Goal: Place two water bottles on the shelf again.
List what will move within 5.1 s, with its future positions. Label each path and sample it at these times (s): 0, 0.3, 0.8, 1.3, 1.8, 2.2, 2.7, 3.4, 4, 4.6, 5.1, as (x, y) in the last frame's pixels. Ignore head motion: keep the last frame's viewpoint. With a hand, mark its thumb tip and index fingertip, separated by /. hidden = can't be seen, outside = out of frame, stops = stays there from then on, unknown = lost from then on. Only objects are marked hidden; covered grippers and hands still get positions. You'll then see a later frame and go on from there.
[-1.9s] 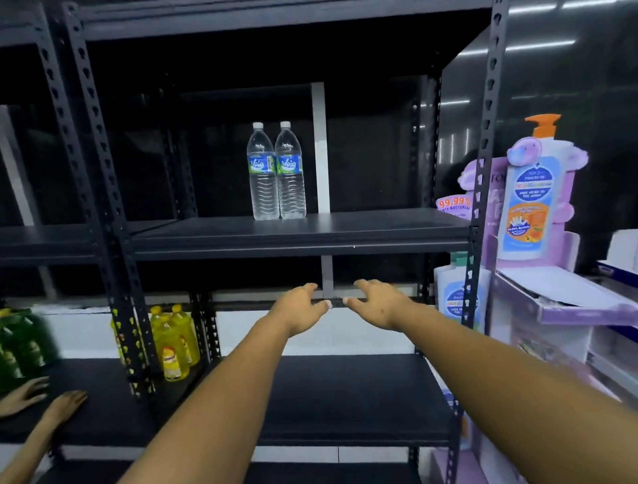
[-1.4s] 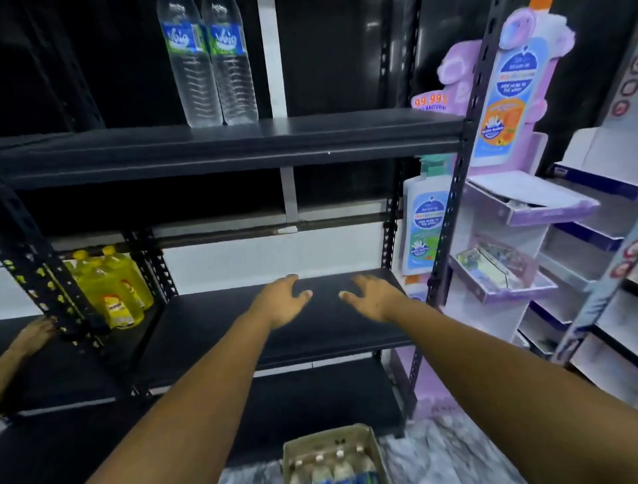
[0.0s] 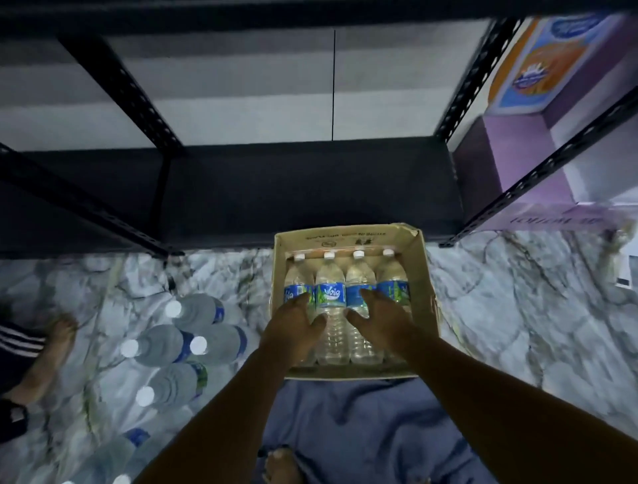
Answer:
clear water bottle with blue label: (298, 297) (298, 297) (298, 297) (293, 287) (284, 287) (289, 283) (290, 280) (285, 298) (295, 295) (297, 307) (300, 302)
clear water bottle with blue label: (331, 307) (331, 307) (331, 307) (304, 288) (299, 289) (300, 285) (300, 281) (301, 299) (313, 300) (311, 307) (312, 300)
left hand: (324, 315)/(306, 291) (321, 321)/(312, 309) (313, 311)/(297, 291) (313, 307)/(292, 288) (310, 303)/(293, 285) (311, 301)/(296, 286) (313, 301)/(300, 289) (311, 295)/(304, 286) (316, 296)/(310, 289) (316, 294)/(311, 290) (309, 302)/(303, 294)
right hand: (343, 309)/(360, 286) (334, 314)/(348, 293) (324, 309)/(338, 285) (320, 302)/(344, 277) (322, 300)/(337, 284) (317, 293)/(342, 274) (318, 292)/(343, 268) (323, 288)/(343, 269) (336, 290)/(347, 270) (330, 287)/(341, 273) (331, 296)/(342, 267)

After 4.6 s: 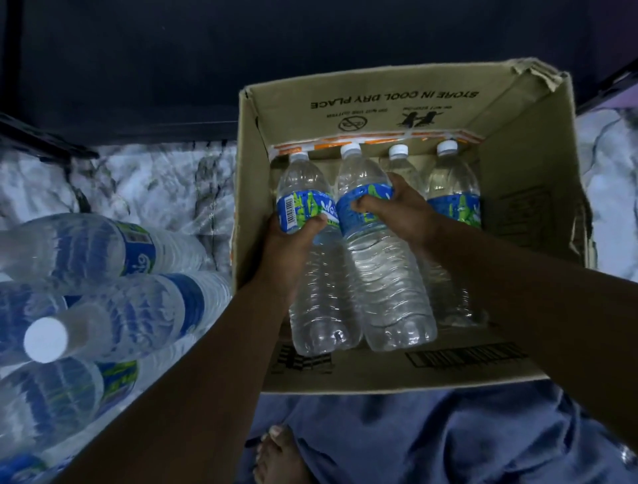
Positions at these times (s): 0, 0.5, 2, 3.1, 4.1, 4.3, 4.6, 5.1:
clear water bottle with blue label: (314, 251) (311, 262) (329, 249) (363, 166) hidden hidden hidden hidden
clear water bottle with blue label: (378, 247) (380, 241) (399, 240) hidden hidden hidden hidden hidden
left hand: (326, 216)/(317, 211) (317, 231)/(303, 217) (347, 241)/(297, 181) unknown
right hand: (351, 203)/(368, 179) (358, 218)/(378, 164) (376, 221)/(409, 155) unknown

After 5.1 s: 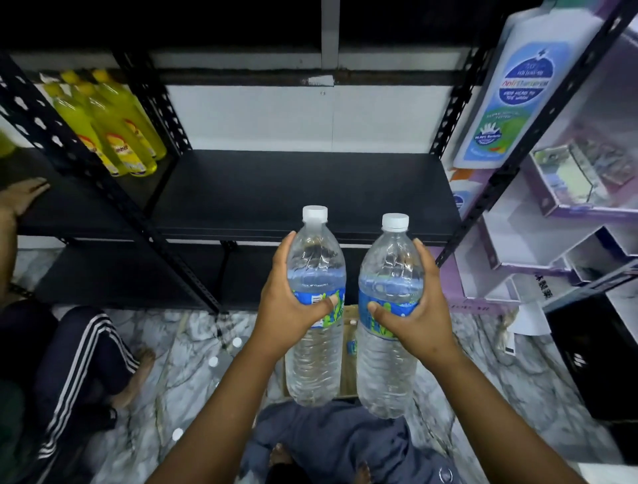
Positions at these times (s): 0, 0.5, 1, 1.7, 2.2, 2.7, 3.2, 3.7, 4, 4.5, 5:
clear water bottle with blue label: (315, 309) (295, 244) (240, 131) outside outside hidden outside outside outside outside outside
clear water bottle with blue label: (389, 317) (388, 255) (366, 158) outside outside hidden outside outside outside outside outside
left hand: (335, 300)/(297, 233) (321, 229)/(276, 134) (280, 112)/outside outside unknown
right hand: (368, 305)/(412, 238) (362, 233)/(430, 144) (344, 124)/outside unknown

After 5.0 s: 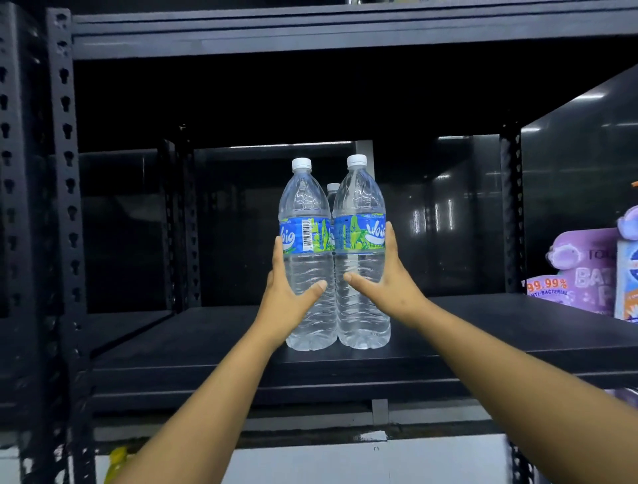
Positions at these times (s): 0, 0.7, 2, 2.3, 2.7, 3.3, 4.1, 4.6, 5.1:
clear water bottle with blue label: (361, 253) (359, 253) (342, 253) stops
left hand: (328, 282)/(279, 233) (330, 308)/(281, 250) (316, 300)/(280, 248) (316, 300)/(279, 248) (316, 298)/(279, 248) (310, 282)/(274, 248) (302, 284)/(290, 260) stops
right hand: (342, 274)/(389, 218) (348, 299)/(387, 236) (334, 290)/(365, 240) (334, 290)/(364, 240) (333, 289)/(365, 240) (337, 275)/(365, 241) (342, 277)/(351, 254) stops

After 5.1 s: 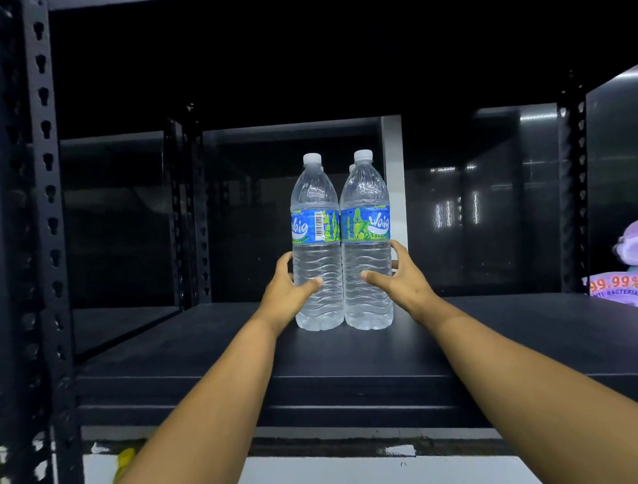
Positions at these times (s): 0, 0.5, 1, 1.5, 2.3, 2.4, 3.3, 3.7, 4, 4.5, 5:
left hand: (322, 278)/(303, 251) (322, 278)/(302, 250) (323, 278)/(299, 241) (321, 275)/(298, 236) (320, 276)/(299, 232) (321, 277)/(297, 234) (321, 277)/(299, 236) (331, 299)/(312, 244) (327, 302)/(306, 239) (323, 303)/(307, 242) (326, 310)/(294, 255)
right hand: (362, 274)/(380, 241) (360, 275)/(382, 238) (362, 273)/(385, 231) (362, 274)/(386, 230) (361, 273)/(386, 226) (360, 273)/(385, 226) (360, 272)/(388, 224) (372, 287)/(385, 230) (370, 290)/(381, 233) (362, 290)/(381, 230) (368, 294)/(377, 250)

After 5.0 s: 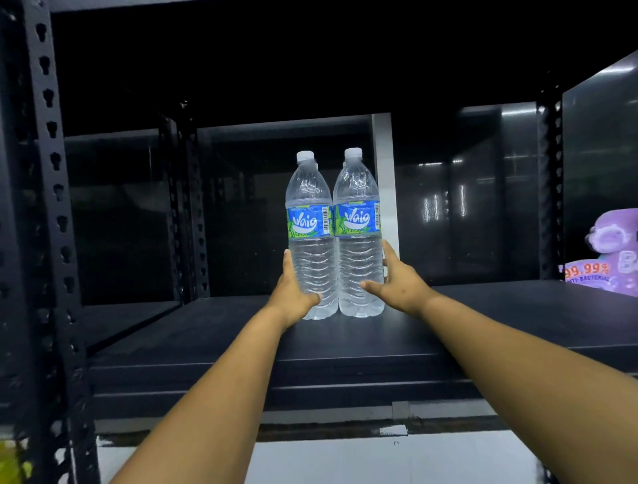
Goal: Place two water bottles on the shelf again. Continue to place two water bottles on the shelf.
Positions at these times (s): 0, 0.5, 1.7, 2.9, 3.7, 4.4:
clear water bottle with blue label: (311, 237) (311, 250) (311, 250) (311, 250) hidden hidden
clear water bottle with blue label: (358, 234) (358, 247) (358, 247) (358, 247) hidden hidden
left hand: (324, 299)/(292, 249) (323, 317)/(310, 291) (526, 465)/(449, 396) outside outside outside
right hand: (362, 283)/(370, 243) (371, 312)/(379, 290) (594, 467)/(558, 409) outside outside outside

